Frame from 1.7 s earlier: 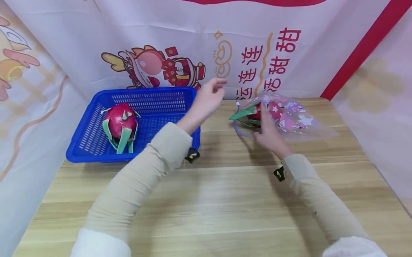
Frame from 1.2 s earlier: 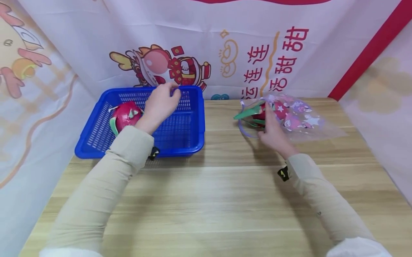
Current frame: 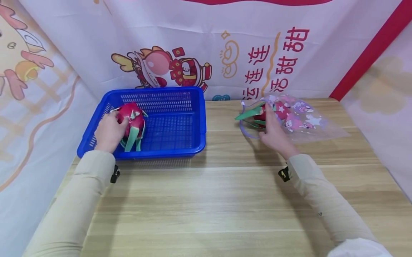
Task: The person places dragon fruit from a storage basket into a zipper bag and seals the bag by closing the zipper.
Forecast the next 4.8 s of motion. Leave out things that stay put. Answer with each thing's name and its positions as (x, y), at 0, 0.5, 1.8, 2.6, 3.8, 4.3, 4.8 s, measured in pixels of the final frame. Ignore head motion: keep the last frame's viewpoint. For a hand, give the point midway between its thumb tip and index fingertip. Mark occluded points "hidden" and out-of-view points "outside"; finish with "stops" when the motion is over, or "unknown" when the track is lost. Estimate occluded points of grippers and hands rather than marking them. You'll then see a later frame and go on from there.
red dragon fruit with green leaves: (131, 122) (130, 120) (131, 119) (128, 104) (180, 96) (208, 102) (229, 113)
left hand: (120, 115) (123, 119) (123, 114) (119, 101) (168, 94) (196, 99) (218, 107)

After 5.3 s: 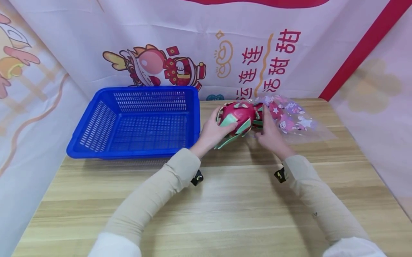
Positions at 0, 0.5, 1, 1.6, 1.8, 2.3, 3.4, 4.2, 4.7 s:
red dragon fruit with green leaves: (236, 119) (242, 124) (246, 125) (243, 126) (244, 125) (246, 127) (249, 124) stops
left hand: (225, 114) (227, 121) (232, 121) (230, 121) (231, 121) (232, 122) (229, 118) stops
right hand: (258, 119) (258, 120) (258, 120) (264, 119) (264, 128) (257, 130) (256, 126) stops

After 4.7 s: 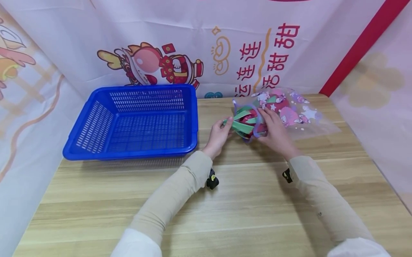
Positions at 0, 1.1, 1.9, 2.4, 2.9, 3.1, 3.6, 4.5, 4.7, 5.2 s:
red dragon fruit with green leaves: (250, 122) (254, 121) (256, 121) (258, 121) (259, 119) (259, 119) (260, 119) (256, 119) stops
red dragon fruit with green leaves: (276, 105) (276, 105) (276, 105) (276, 105) (276, 105) (276, 105) (276, 105) (276, 105) (276, 105) (283, 111)
left hand: (228, 117) (236, 114) (236, 112) (238, 118) (241, 116) (239, 117) (240, 116) (224, 121) (223, 120) (220, 121)
right hand: (254, 123) (255, 121) (257, 121) (258, 123) (259, 121) (259, 121) (258, 121) (261, 120) (260, 120) (267, 118)

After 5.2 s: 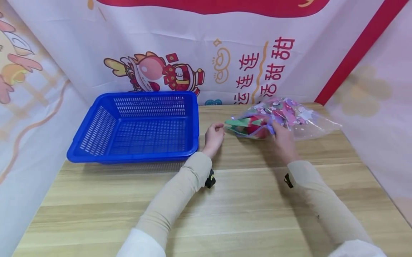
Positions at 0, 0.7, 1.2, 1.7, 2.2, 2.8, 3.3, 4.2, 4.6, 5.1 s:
red dragon fruit with green leaves: (256, 127) (260, 122) (267, 117) (265, 114) (264, 116) (271, 127) (272, 126) (269, 129) stops
red dragon fruit with green leaves: (278, 114) (277, 118) (276, 126) (261, 129) (245, 136) (237, 130) (236, 129) (237, 134) stops
clear patterned zipper bag: (285, 119) (282, 118) (276, 119) (270, 116) (267, 116) (266, 117) (265, 117) (265, 120) (264, 120) (261, 121)
left hand: (220, 126) (219, 127) (232, 117) (234, 108) (229, 93) (228, 86) (224, 84) (230, 89) stops
right hand: (265, 124) (278, 117) (298, 104) (298, 97) (304, 87) (311, 95) (312, 91) (323, 79) (281, 64) (245, 74)

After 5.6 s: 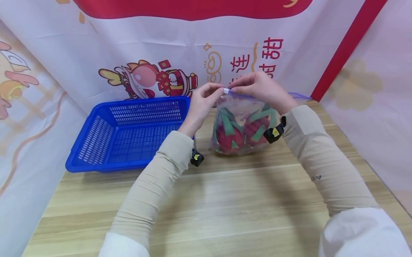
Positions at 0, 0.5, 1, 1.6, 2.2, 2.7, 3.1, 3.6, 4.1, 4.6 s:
left hand: (220, 88) (220, 89) (215, 90) (230, 88) (226, 89) (226, 90) (227, 90) (227, 91) (221, 91) (229, 100)
right hand: (227, 89) (224, 93) (228, 95) (235, 93) (230, 95) (232, 95) (233, 96) (230, 97) (235, 98) (233, 100)

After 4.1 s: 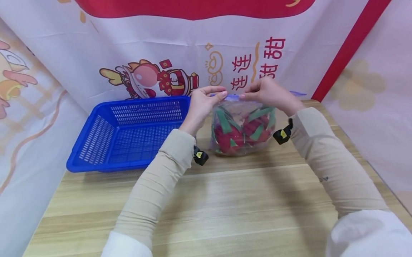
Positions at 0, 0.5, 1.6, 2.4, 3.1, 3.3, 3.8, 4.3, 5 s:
left hand: (222, 91) (231, 100) (231, 104) (229, 106) (227, 105) (227, 106) (226, 105) (223, 104) (222, 103)
right hand: (237, 98) (234, 101) (242, 102) (243, 105) (251, 102) (255, 100) (261, 99) stops

